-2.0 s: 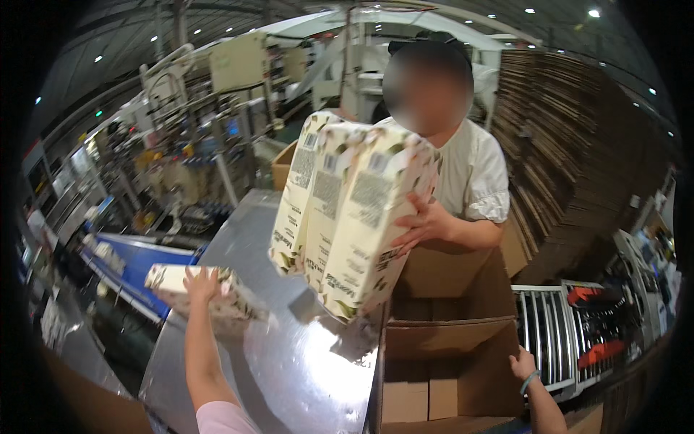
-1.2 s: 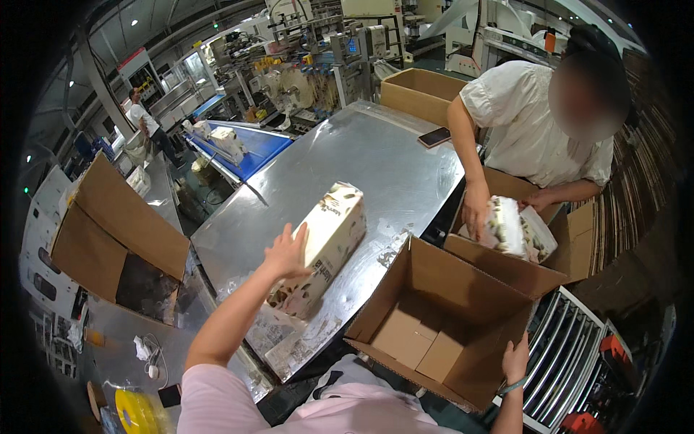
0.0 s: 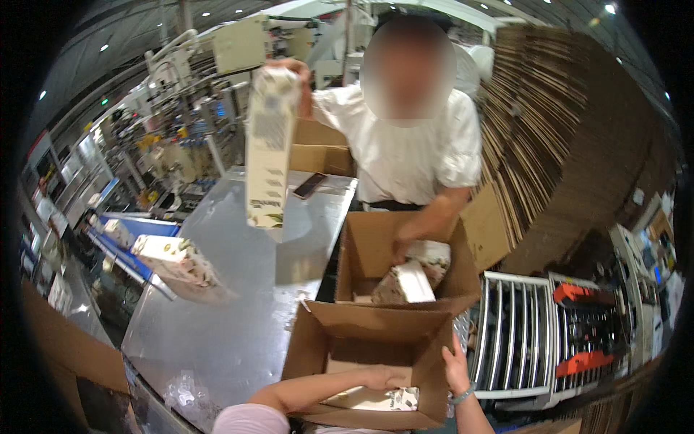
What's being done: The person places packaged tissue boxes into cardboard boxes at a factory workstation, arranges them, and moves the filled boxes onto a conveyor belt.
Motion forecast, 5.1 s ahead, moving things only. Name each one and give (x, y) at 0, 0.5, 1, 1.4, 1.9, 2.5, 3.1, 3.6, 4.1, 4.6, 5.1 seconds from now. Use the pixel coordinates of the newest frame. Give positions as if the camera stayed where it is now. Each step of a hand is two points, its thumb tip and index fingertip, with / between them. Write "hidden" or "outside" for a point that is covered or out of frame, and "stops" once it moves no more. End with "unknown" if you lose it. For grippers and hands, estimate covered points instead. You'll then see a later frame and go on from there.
floral tissue pack: (369, 398) (350, 400) stops
floral tissue pack: (179, 266) (162, 256) (188, 282) (226, 297) (231, 294) (381, 319) (373, 385) (364, 378) stops
floral tissue pack: (119, 233) (119, 233) (119, 233) (168, 246) (212, 302) (243, 293) (376, 351) (369, 354) stops
left hand: (394, 385)/(400, 380) (186, 239)/(175, 229) (231, 304)/(224, 297) (193, 267)/(187, 246) (218, 303)/(216, 291) (238, 375)/(240, 331) (375, 371)/(391, 343) (356, 381)/(362, 376) (217, 375)/(212, 367) (189, 371)/(187, 372) (193, 371)/(188, 372)
right hand: (444, 349)/(452, 334) (468, 351)/(489, 329) (268, 319)/(271, 292) (246, 314)/(256, 299) (238, 297)/(245, 289) (300, 411)/(297, 339) (340, 396)/(348, 389) (329, 423)/(331, 409) (365, 428)/(347, 415) (361, 405)/(355, 389) (344, 400)/(337, 382)

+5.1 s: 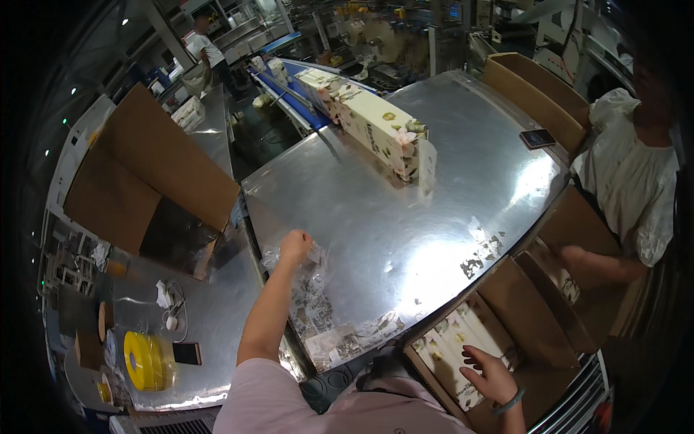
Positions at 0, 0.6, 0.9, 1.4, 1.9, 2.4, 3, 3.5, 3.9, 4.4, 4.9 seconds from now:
floral tissue pack: (380, 132) (380, 132) (380, 132) (380, 132) (380, 132) (380, 132) (458, 174) (460, 224) (456, 233) (454, 236) (590, 253)
floral tissue pack: (320, 89) (320, 89) (320, 89) (320, 89) (320, 89) (320, 89) (353, 137) (420, 207) (414, 213) (413, 208) (507, 171)
floral tissue pack: hidden hidden hidden hidden hidden hidden (336, 70) (336, 70) (376, 119) (377, 181) (404, 96)
small clear plastic hook: (308, 247) (323, 237) (444, 315) hidden hidden hidden hidden hidden hidden hidden hidden
small clear plastic hook: hidden hidden hidden (422, 307) (467, 331) hidden hidden hidden hidden hidden hidden
left hand: (314, 242)/(307, 240) (322, 231)/(324, 233) (450, 305)/(456, 301) (428, 295)/(429, 293) (471, 316)/(474, 307) (384, 280)/(383, 264) (381, 117)/(370, 113) (423, 200)/(430, 168) (387, 129)/(374, 110) (363, 190)/(369, 197) (347, 201)/(375, 170)
right hand: (464, 371)/(468, 348) (466, 362)/(468, 341) (463, 314)/(456, 310) (486, 348)/(480, 351) (472, 343)/(465, 330) (473, 334)/(475, 336) (477, 196)/(489, 153) (441, 253)/(476, 223) (454, 228)/(467, 217) (453, 213)/(452, 211) (500, 334)/(513, 285)

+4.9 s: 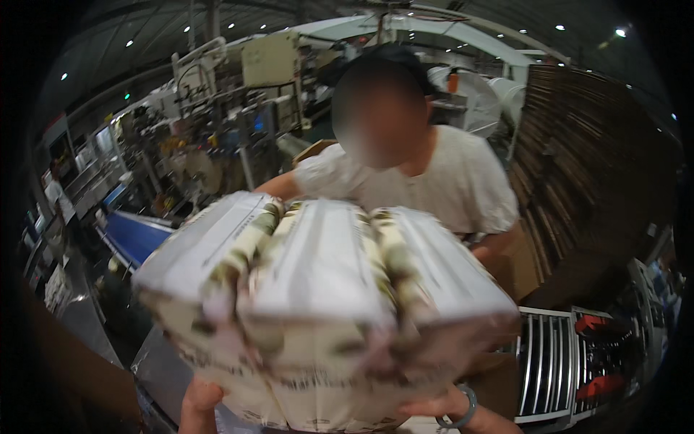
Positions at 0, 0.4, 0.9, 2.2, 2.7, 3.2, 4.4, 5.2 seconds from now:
floral tissue pack: (441, 298) (508, 422) outside (430, 401) hidden hidden hidden hidden
floral tissue pack: (323, 304) (490, 381) (451, 414) (433, 384) hidden hidden hidden hidden
floral tissue pack: (211, 295) (476, 328) (469, 379) (436, 367) hidden hidden hidden hidden
brown cardboard box: (477, 396) (477, 396) (477, 396) (436, 394) (438, 393) (550, 367) (624, 347) (624, 347)
left hand: (219, 387)/(226, 346) (419, 342)/(422, 320) (455, 382)/(449, 361) (426, 393)/(414, 383) (383, 398)/(385, 385) (475, 393)/(457, 390) (463, 416)/(458, 415) outside/(423, 429)
right hand: (401, 411)/(385, 374) outside outside/(533, 402) (453, 410)/(463, 383) (485, 397)/(478, 406) (563, 339)/(560, 346) unknown

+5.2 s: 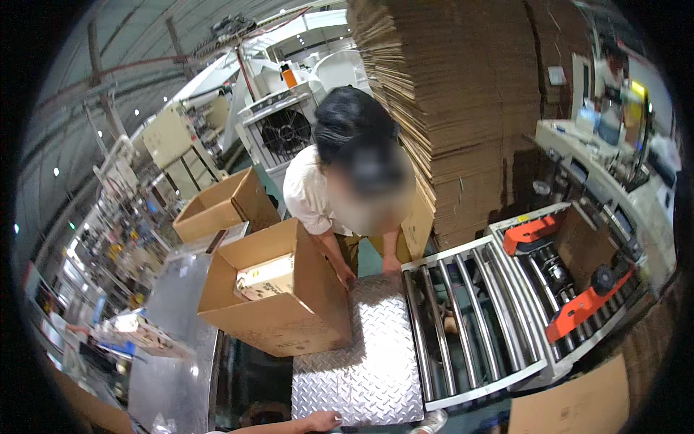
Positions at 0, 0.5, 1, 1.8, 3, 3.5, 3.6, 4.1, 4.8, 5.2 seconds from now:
brown cardboard box: (571, 401) outside (204, 383) (272, 358) (293, 371) (216, 366) (222, 366) (218, 370) (245, 376) (205, 358)
floral tissue pack: (141, 334) (141, 334) (141, 334) (141, 334) (141, 334) (141, 334) (172, 321) (171, 339) (283, 411) (270, 412)
left hand: (343, 423)/(339, 417) (204, 423)/(184, 388) (216, 360)/(218, 329) (254, 394)/(258, 370) (263, 385)/(274, 378) (187, 300)/(176, 289) (178, 303)/(171, 302) (184, 349)/(175, 323) (290, 420)/(297, 406) (221, 340)/(219, 320)
right hand: outside outside (303, 420)/(302, 406) (282, 423)/(295, 416) (454, 334)/(450, 333) (336, 357)/(346, 324) (347, 358)/(350, 329) (346, 353)/(337, 325) (322, 355)/(333, 325) (337, 355)/(340, 330)

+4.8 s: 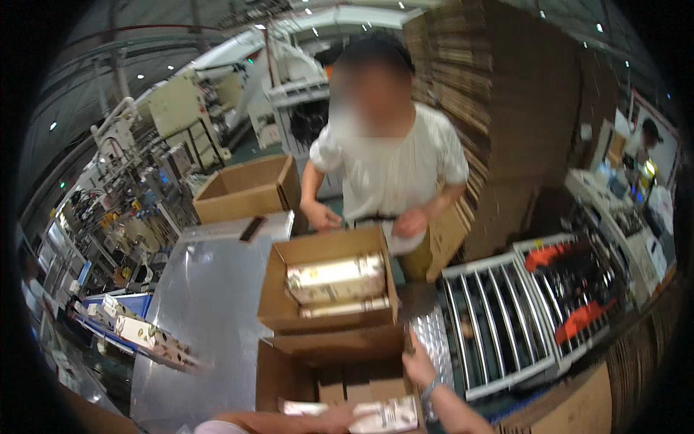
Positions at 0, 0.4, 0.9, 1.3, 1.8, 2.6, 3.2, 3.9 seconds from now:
floral tissue pack: (152, 340) (152, 340) (152, 340) (202, 363) (216, 357) (238, 303) (316, 401) (344, 392)
floral tissue pack: hidden hidden (102, 320) (102, 320) (138, 340) (142, 321) (302, 365) (345, 369)
left hand: (354, 422)/(358, 407) (302, 349)/(300, 327) (166, 353)/(147, 343) (216, 362)/(205, 349) (141, 327)/(140, 327) (172, 399)/(171, 359) (330, 393)/(344, 357) (237, 370)/(239, 361)
right hand: (405, 355)/(414, 327) (422, 354)/(424, 331) (452, 343)/(458, 325) (350, 335)/(357, 308) (222, 369)/(227, 327) (235, 415)/(224, 387) (318, 420)/(325, 418) (378, 385)/(380, 383)

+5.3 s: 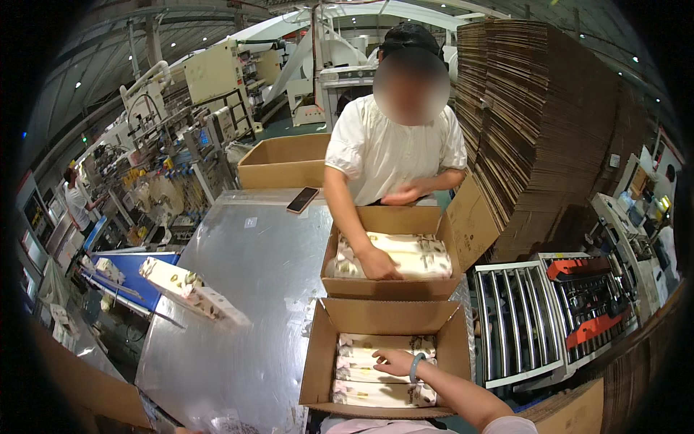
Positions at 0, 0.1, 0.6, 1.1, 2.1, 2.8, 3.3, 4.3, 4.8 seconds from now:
brown cardboard box: (387, 358) (387, 358) (387, 358) (387, 358) (387, 358) (387, 358) (387, 358) (418, 343) (426, 343)
floral tissue pack: (184, 289) (184, 289) (184, 289) (184, 289) (184, 289) (228, 306) (224, 312) (247, 247) hidden
left hand: (194, 429)/(184, 424) (184, 417)/(175, 413) (336, 397)/(335, 378) (327, 391)/(329, 379) (293, 317)/(278, 302) (227, 304)/(222, 301) (223, 312)/(210, 281) (253, 286)/(215, 241) (366, 400)/(385, 391)
right hand: (373, 367)/(373, 356) (371, 374)/(369, 360) (338, 380)/(333, 375) (395, 362)/(398, 364) (397, 379)/(393, 374) (423, 362)/(422, 364) (419, 357)/(419, 359) (448, 354)/(456, 326) (444, 350)/(453, 329)

